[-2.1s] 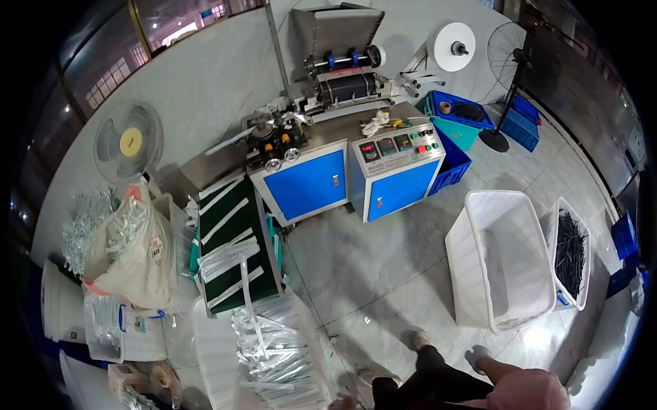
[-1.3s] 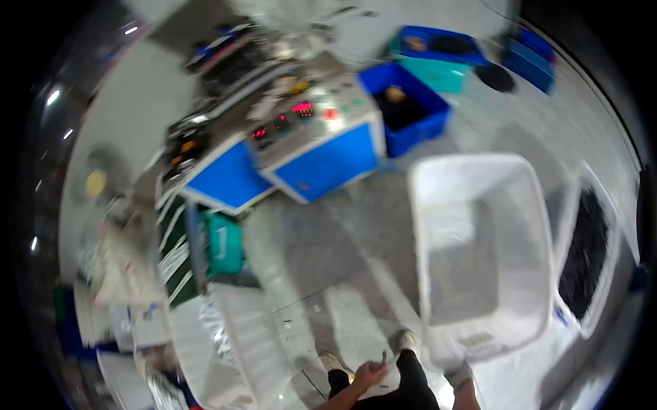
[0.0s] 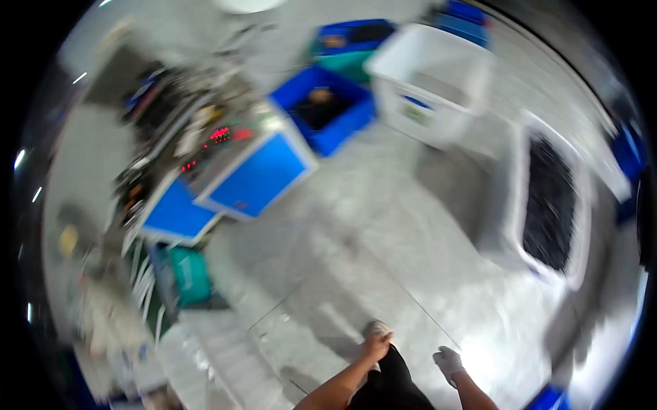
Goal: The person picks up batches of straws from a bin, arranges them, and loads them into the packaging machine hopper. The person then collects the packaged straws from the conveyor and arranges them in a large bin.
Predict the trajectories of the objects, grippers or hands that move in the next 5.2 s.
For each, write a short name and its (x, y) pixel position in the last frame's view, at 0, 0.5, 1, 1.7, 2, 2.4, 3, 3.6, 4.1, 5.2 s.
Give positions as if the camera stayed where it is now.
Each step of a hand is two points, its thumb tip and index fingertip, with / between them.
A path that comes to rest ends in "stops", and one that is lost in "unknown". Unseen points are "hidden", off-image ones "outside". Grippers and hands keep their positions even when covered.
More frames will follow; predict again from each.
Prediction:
white bin of black straws: (544, 202) (544, 202) (544, 197) (497, 213) (457, 247) (434, 261) stops
left hand: (393, 335)/(384, 340) (472, 294)/(482, 283) (507, 252)/(505, 251) (434, 244)/(432, 242) (369, 298)/(367, 297) (339, 336)/(345, 330) (258, 351)/(273, 350) (246, 394)/(237, 379) (213, 370)/(215, 366) (176, 324)/(188, 306)
right hand: (434, 355)/(439, 351) (505, 304)/(522, 290) (515, 257)/(517, 258) (434, 253)/(436, 254) (373, 306)/(375, 307) (348, 346)/(359, 330) (271, 378)/(289, 366) (258, 397)/(261, 389) (203, 385)/(202, 375) (192, 366)/(202, 356)

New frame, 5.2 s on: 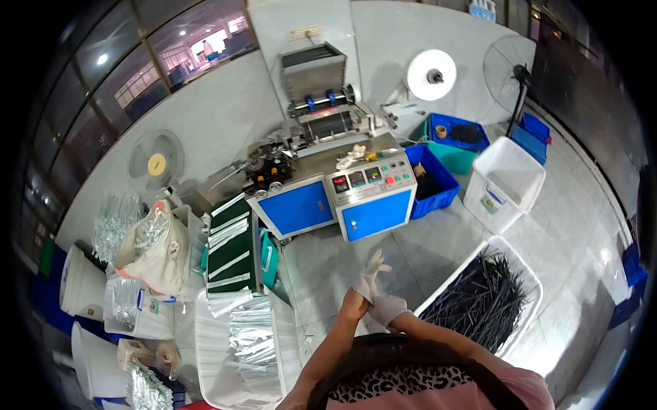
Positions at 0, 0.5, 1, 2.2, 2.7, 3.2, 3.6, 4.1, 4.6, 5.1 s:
bundle of black straws: hidden hidden hidden hidden hidden hidden hidden (502, 311) (494, 311) (489, 317)
left hand: (372, 274)/(375, 268) (428, 294)/(431, 293) (447, 349)/(445, 348) (471, 356)/(472, 359) (495, 341)/(497, 344) (497, 336)/(491, 341) (497, 333)/(493, 330) (497, 313)/(477, 308) (498, 315)/(475, 307) (492, 319)/(479, 314)
right hand: (369, 305)/(372, 302) (414, 315)/(412, 318) (433, 348)/(432, 355) (484, 363)/(484, 360) (502, 334)/(502, 339) (505, 338)/(504, 345) (499, 341)/(498, 346) (503, 323)/(508, 326) (490, 324)/(502, 326) (487, 326)/(498, 325)

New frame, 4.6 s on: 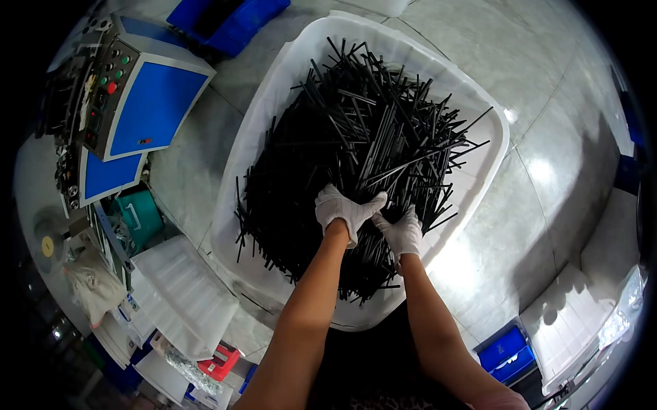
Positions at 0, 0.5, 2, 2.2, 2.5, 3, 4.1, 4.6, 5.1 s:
bundle of black straws: (378, 184) (368, 200) (369, 232) (358, 245) (354, 243) (338, 277) (376, 196) (373, 201) (363, 209)
left hand: (382, 201)/(324, 188) (366, 214)/(346, 193) (371, 259)/(346, 235) (345, 273)/(322, 252) (340, 270)/(328, 255) (319, 297)/(327, 296) (381, 204)/(332, 188) (375, 227)/(335, 210) (374, 233)/(344, 210)
right hand: (370, 217)/(417, 206) (365, 224)/(404, 205) (357, 279)/(378, 258) (354, 274)/(370, 263) (343, 273)/(355, 269) (328, 312)/(333, 299) (375, 223)/(409, 221) (367, 241)/(397, 223) (373, 239)/(380, 228)

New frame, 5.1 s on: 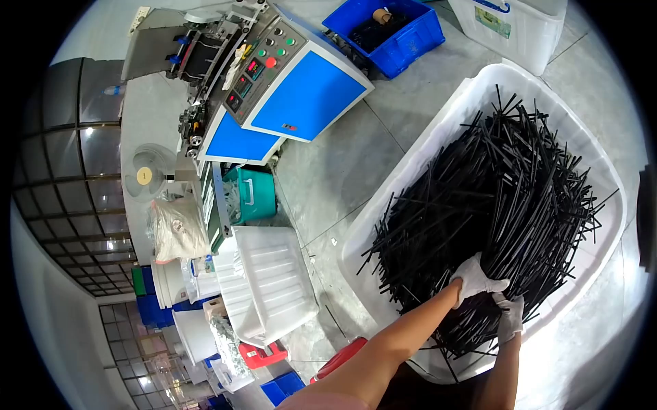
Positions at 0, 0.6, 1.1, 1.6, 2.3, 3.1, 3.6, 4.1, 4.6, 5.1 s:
bundle of black straws: (498, 261) (494, 269) (508, 260) (506, 258) (522, 265) (493, 289) (494, 294) (495, 303) (491, 302) (444, 261)
left hand: (504, 287)/(480, 257) (488, 302)/(483, 274) (509, 283)/(498, 270) (491, 300)/(486, 273) (514, 262)/(530, 252) (471, 319)/(478, 306) (475, 329)/(478, 302) (473, 335)/(482, 308) (474, 344)/(476, 333) (450, 286)/(453, 275)
right hand: (495, 294)/(503, 286) (469, 310)/(506, 285) (524, 270)/(508, 269) (485, 301)/(497, 283) (517, 279)/(525, 260) (479, 327)/(473, 316) (484, 324)/(479, 311) (456, 339)/(464, 329) (470, 345)/(480, 327) (448, 289)/(460, 261)

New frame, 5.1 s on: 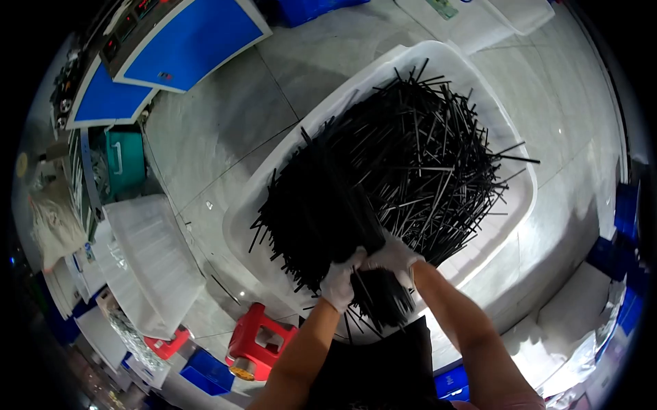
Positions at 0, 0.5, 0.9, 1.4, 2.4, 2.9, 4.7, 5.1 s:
bundle of black straws: (354, 236) (377, 237) (448, 233) (422, 247) (389, 274) (374, 309) (396, 304) outside
left hand: (365, 263)/(365, 250) (390, 257)/(381, 243) (423, 261)/(421, 240) (407, 279)/(397, 246) (392, 300)/(384, 281) (380, 318)/(378, 312) (381, 325)/(386, 297) outside
right hand: (364, 267)/(368, 234) (382, 269)/(388, 237) (420, 268)/(411, 267) (386, 279)/(391, 267) (376, 310)/(369, 299) (375, 328)/(371, 299) (401, 325)/(387, 309) outside

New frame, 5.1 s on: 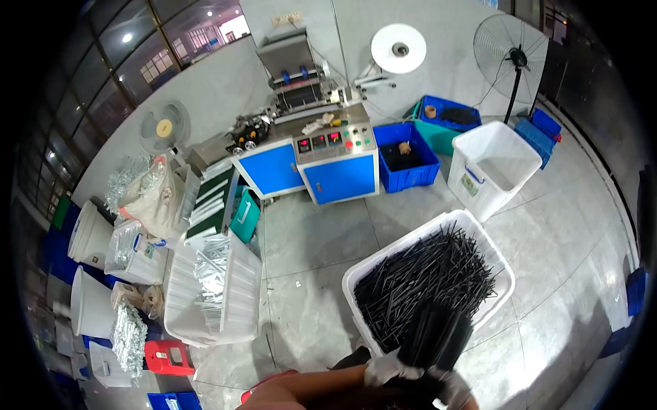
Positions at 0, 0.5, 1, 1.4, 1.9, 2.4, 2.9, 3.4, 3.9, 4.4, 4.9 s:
bundle of black straws: (431, 351) (391, 358) (288, 300) (255, 254) (254, 170) (256, 125) (258, 37) (284, 39) (280, 40) (279, 42) (274, 41)
left hand: (422, 367)/(431, 354) (389, 403)/(406, 377) (283, 326)/(294, 315) (235, 277)/(250, 274) (253, 188)/(258, 185) (264, 141)/(268, 135) (269, 44)/(268, 35) (294, 35)/(293, 41) (243, 44)/(243, 48) (256, 33)/(258, 41) (253, 35)/(257, 34)
right hand: (432, 364)/(428, 356) (397, 385)/(402, 356) (287, 330)/(296, 301) (276, 281)/(272, 263) (247, 185)/(254, 178) (247, 126)/(255, 126) (253, 39)/(260, 40) (282, 39)/(279, 38) stops

